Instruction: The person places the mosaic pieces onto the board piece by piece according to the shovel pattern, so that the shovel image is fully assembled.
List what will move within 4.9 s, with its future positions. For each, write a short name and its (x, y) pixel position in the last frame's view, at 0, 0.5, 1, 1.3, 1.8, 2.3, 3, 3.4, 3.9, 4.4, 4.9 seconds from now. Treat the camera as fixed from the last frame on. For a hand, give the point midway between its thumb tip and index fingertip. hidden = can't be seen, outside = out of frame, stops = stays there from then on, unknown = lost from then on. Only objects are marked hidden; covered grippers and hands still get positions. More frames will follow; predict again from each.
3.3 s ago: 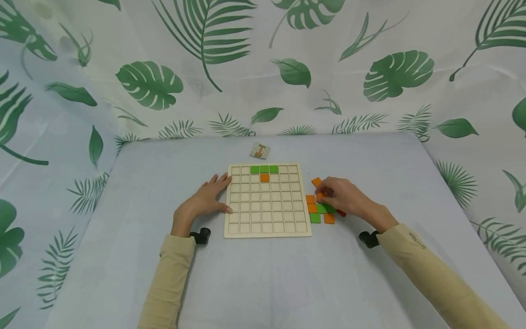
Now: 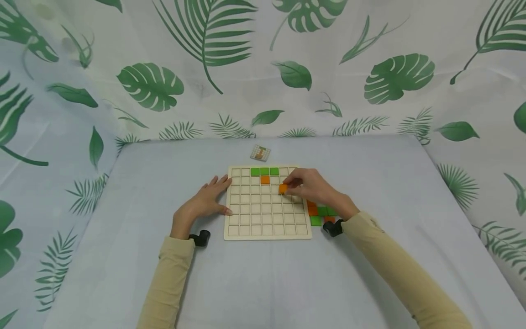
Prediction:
orange square tile: (283, 189) (274, 189) (267, 189) stops
right hand: (294, 189) (284, 189) (276, 188) (275, 188) (274, 188) (274, 190) (274, 189) (279, 188) (292, 189) (308, 191) (317, 199)

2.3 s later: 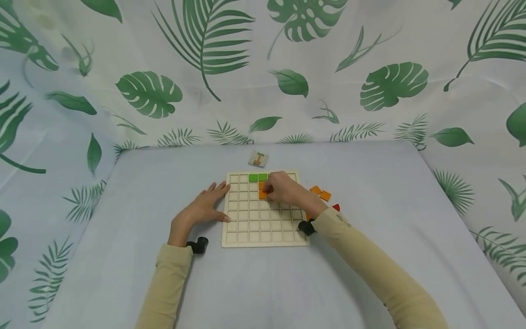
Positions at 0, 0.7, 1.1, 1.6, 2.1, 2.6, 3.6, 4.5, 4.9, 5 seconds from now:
orange square tile: (309, 209) (309, 209) (309, 209) (309, 209) (309, 209) (309, 209) (309, 207) (301, 204) (294, 202) (292, 202)
right hand: (272, 196) (272, 195) (277, 194) (290, 195) (306, 197) (315, 205) (317, 206) (311, 204) (304, 202) (302, 202)

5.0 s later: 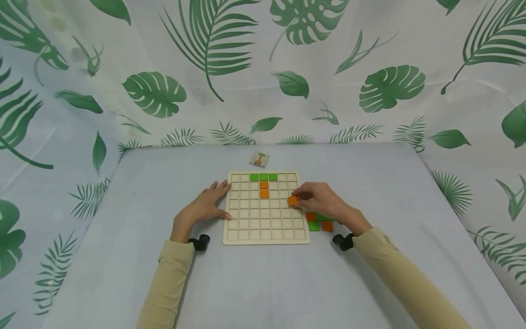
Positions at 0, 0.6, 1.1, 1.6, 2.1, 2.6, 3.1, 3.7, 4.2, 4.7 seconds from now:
orange square tile: (293, 201) (283, 200) (274, 201) (267, 202) stops
right hand: (302, 201) (292, 201) (283, 201) (276, 202) (273, 202) (274, 202) (274, 203) (277, 202) (289, 203) (307, 209)

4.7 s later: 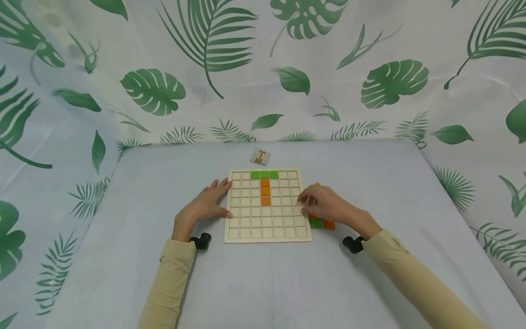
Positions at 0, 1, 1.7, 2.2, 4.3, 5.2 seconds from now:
orange square tile: hidden (313, 212) (308, 209) (296, 207) (266, 211) (267, 210)
right hand: (309, 206) (319, 213) (316, 206) (306, 206) (276, 210) (275, 211)

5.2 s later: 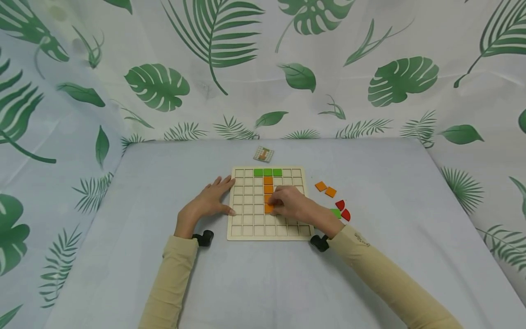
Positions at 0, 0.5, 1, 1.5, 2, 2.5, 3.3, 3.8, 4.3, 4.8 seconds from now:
orange square tile: (321, 186) (321, 186) (321, 186) (321, 186) (321, 186) (320, 185) (319, 188) (312, 192) (301, 199) (291, 205)
right hand: (278, 210) (287, 204) (302, 204) (313, 203) (325, 191) (329, 187) (328, 189) (321, 193) (309, 201) (298, 206)

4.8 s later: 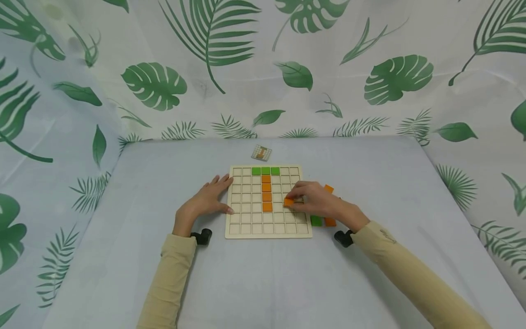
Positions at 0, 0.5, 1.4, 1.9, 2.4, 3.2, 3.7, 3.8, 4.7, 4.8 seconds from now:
orange square tile: (288, 203) (281, 206) stops
orange square tile: (329, 189) (329, 189) (329, 189) (329, 189) (329, 189) (328, 188) (327, 188) (326, 189) (317, 189) (315, 189)
right hand: (296, 204) (288, 207) (290, 206) (303, 199) (320, 189) (334, 189) (333, 188) (333, 187) (326, 190) (325, 189)

